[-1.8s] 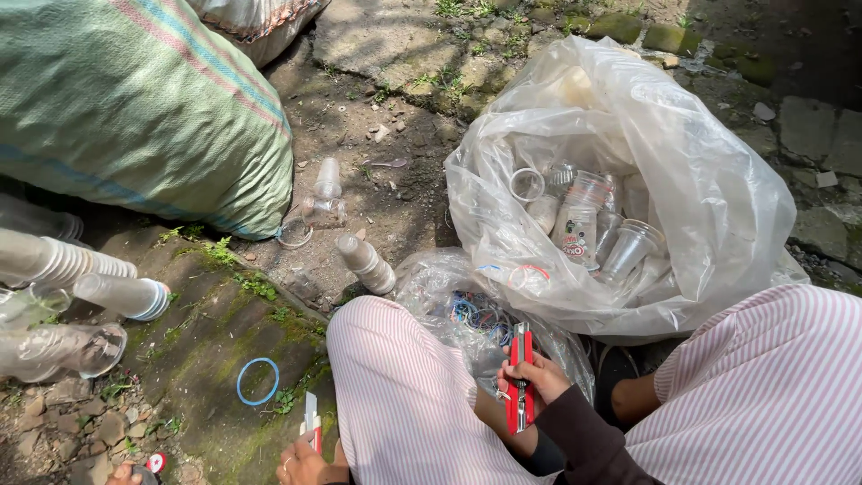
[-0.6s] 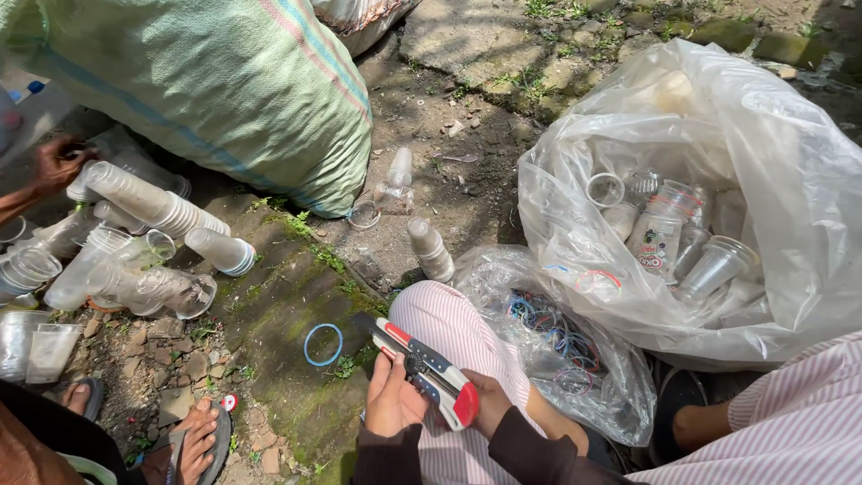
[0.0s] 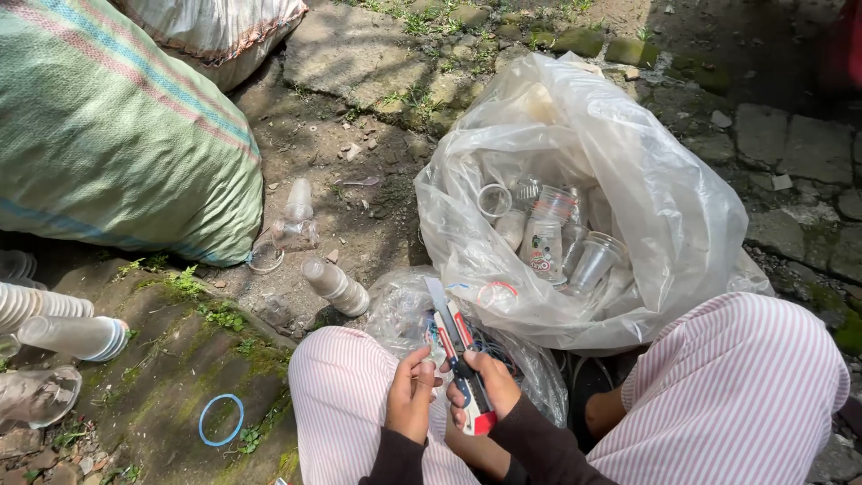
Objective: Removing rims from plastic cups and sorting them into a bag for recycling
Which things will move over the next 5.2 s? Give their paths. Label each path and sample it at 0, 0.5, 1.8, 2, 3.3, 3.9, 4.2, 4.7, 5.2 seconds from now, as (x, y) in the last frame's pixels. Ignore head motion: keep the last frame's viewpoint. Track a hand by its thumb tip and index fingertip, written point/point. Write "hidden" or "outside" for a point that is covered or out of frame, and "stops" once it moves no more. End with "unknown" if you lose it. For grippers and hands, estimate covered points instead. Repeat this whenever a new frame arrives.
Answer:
white, red and black utility knife: (461, 361) (542, 265) (598, 265) (626, 265) (525, 313) (504, 384) (504, 383) (500, 368) (503, 372)
printed plastic cup with purple rim: (543, 251) (543, 251) (554, 255) (567, 269) (559, 246) stops
clear plastic cup: hidden hidden hidden hidden (453, 358) (440, 334) (437, 333) (463, 341) (432, 330)
left hand: (427, 368)/(429, 351) (444, 391)/(445, 382) (532, 293)/(533, 295) (543, 307)/(547, 307) (444, 371)/(449, 360) (448, 360)/(452, 350) (449, 356)/(452, 346) (478, 370)/(481, 372) (445, 352)/(443, 347)
right hand: (472, 354)/(447, 369) (543, 264)/(530, 267) (559, 263)/(575, 270) (585, 257)/(596, 264) (536, 285)/(498, 288) (489, 382)/(496, 375) (488, 381)/(495, 374) (494, 364)/(499, 358) (495, 371)/(497, 360)

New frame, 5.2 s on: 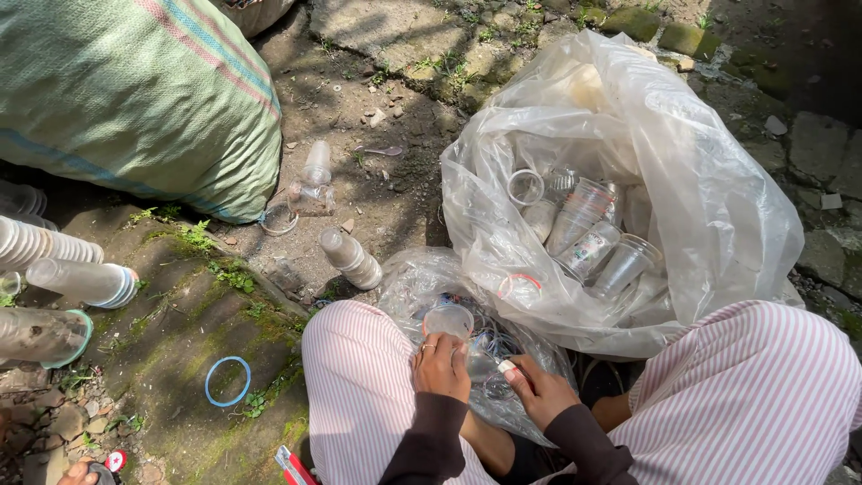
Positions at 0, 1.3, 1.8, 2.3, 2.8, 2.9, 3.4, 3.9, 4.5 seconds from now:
white, red and black utility knife: (519, 379) (555, 365) (542, 386) (540, 388) (537, 391) (537, 392) (524, 396) (500, 389) (499, 386)
clear plastic cup: (448, 327) (488, 391) (485, 402) (481, 396) (485, 401) (485, 401) (482, 389) (480, 379) (477, 372)
left hand: (461, 352)/(459, 346) (486, 385)/(482, 354) (481, 380)/(483, 368) (467, 372)/(479, 359) (491, 387)/(495, 365) (489, 386)/(494, 368) (470, 372)/(471, 368) (467, 361)/(469, 353) (462, 360)/(464, 346)
right hand: (510, 377)/(512, 365) (563, 344)/(543, 346) (510, 396)/(533, 378) (508, 395)/(521, 375) (504, 393)/(516, 370) (502, 392)/(515, 369) (498, 388)/(507, 368) (489, 384)/(502, 379) (495, 380)/(503, 380)

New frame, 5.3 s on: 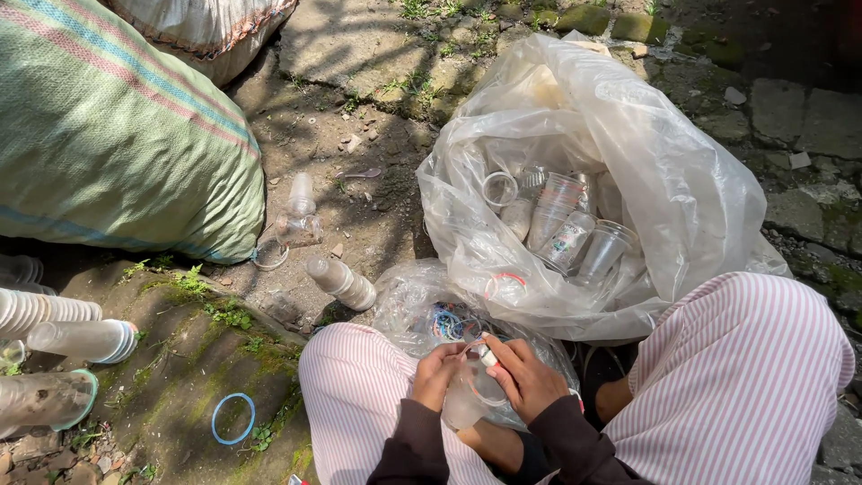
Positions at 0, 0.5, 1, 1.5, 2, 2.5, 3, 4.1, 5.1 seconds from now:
white, red and black utility knife: (509, 373) (495, 386) (499, 379) (520, 368) (508, 396) (515, 370) (513, 362) (505, 374) (508, 410)
clear plastic cup: (470, 392) (473, 364) (473, 366) (473, 377) (473, 354) (471, 352) (495, 361) (477, 348) (472, 347)
left hand: (457, 362)/(466, 347) (468, 359)/(466, 350) (462, 359)/(465, 349) (454, 373)/(464, 346) (457, 355)/(457, 348) (475, 372)/(468, 359) (504, 373)/(506, 355) (480, 359)/(478, 348) (468, 347)/(467, 345)
right hand: (493, 371)/(489, 336) (480, 385)/(500, 377) (487, 372)/(510, 369) (491, 364)/(482, 324) (488, 381)/(495, 370) (490, 366)/(502, 355) (508, 366)/(517, 348) (499, 363)/(494, 343) (501, 370)/(487, 373)

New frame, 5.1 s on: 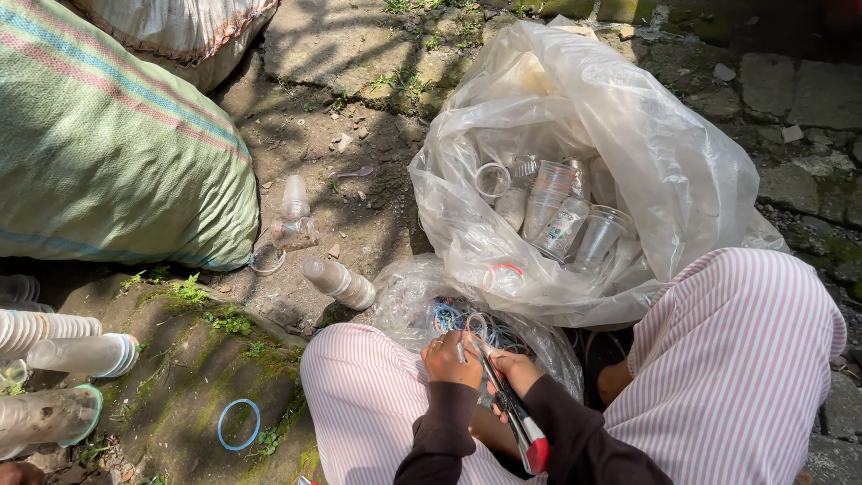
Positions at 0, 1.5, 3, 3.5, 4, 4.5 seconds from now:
white, red and black utility knife: (509, 401) (494, 358) (547, 354) (541, 356) (535, 353) (591, 261)
clear plastic cup: (469, 341) (469, 354) (439, 352) (309, 261) (326, 274) (315, 275)
left hand: (465, 342)/(464, 339) (463, 341)/(464, 337) (401, 323)/(405, 325) (320, 258)/(299, 243) (353, 275)/(312, 261) (444, 351)/(417, 327)
right hand: (500, 362)/(486, 366) (485, 356)/(498, 358) (530, 331)/(534, 346) (524, 339)/(526, 346) (516, 341)/(519, 346) (577, 246)/(588, 247)

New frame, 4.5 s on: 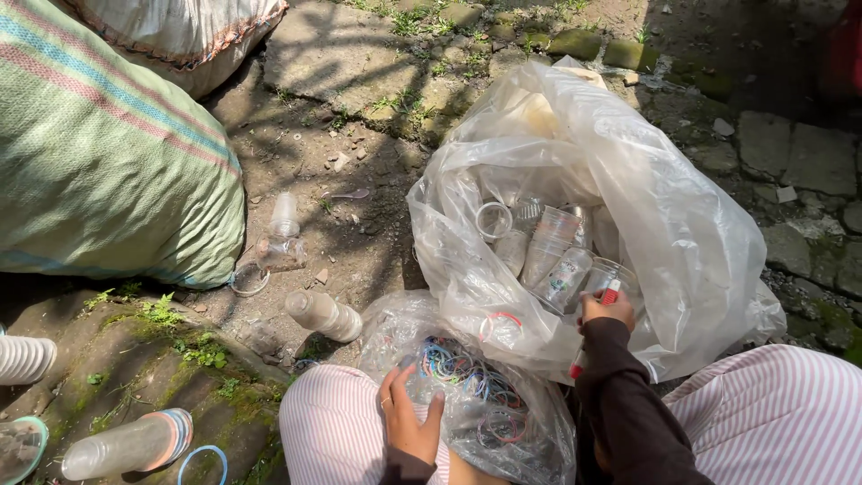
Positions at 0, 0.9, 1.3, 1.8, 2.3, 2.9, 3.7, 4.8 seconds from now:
white, red and black utility knife: (599, 313) (534, 442) (529, 434) (526, 451) (510, 440) (524, 450) (535, 448) (542, 454)
printed plastic cup with purple rim: (563, 279) (481, 409) (478, 415) (479, 414) (469, 416) (463, 412) (469, 434) (464, 422)
left hand: (440, 400)/(412, 371) (481, 452)/(489, 428) (461, 420)/(453, 407) (478, 431)/(452, 397) (464, 415)/(456, 416) (450, 407)/(447, 396) (455, 410)/(454, 407) (477, 432)/(477, 426)
right hand: (586, 295)/(596, 297) (508, 419)/(517, 420) (493, 463)/(506, 418) (486, 464)/(495, 438) (483, 453)/(502, 411) (499, 443)/(504, 414) (497, 439)/(502, 410) (502, 435)/(507, 412)

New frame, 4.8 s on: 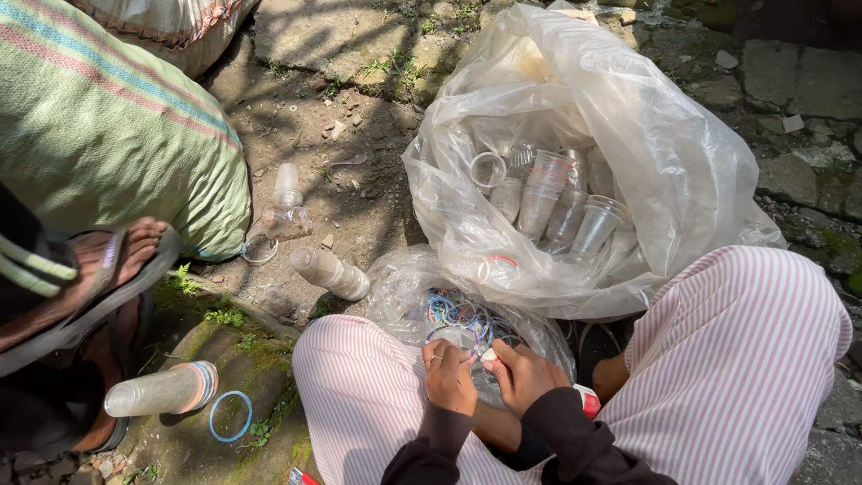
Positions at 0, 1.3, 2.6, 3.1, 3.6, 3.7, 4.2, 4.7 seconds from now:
white, red and black utility knife: (529, 377) (524, 368) hidden hidden (506, 383) (524, 391) (514, 394) (517, 383)

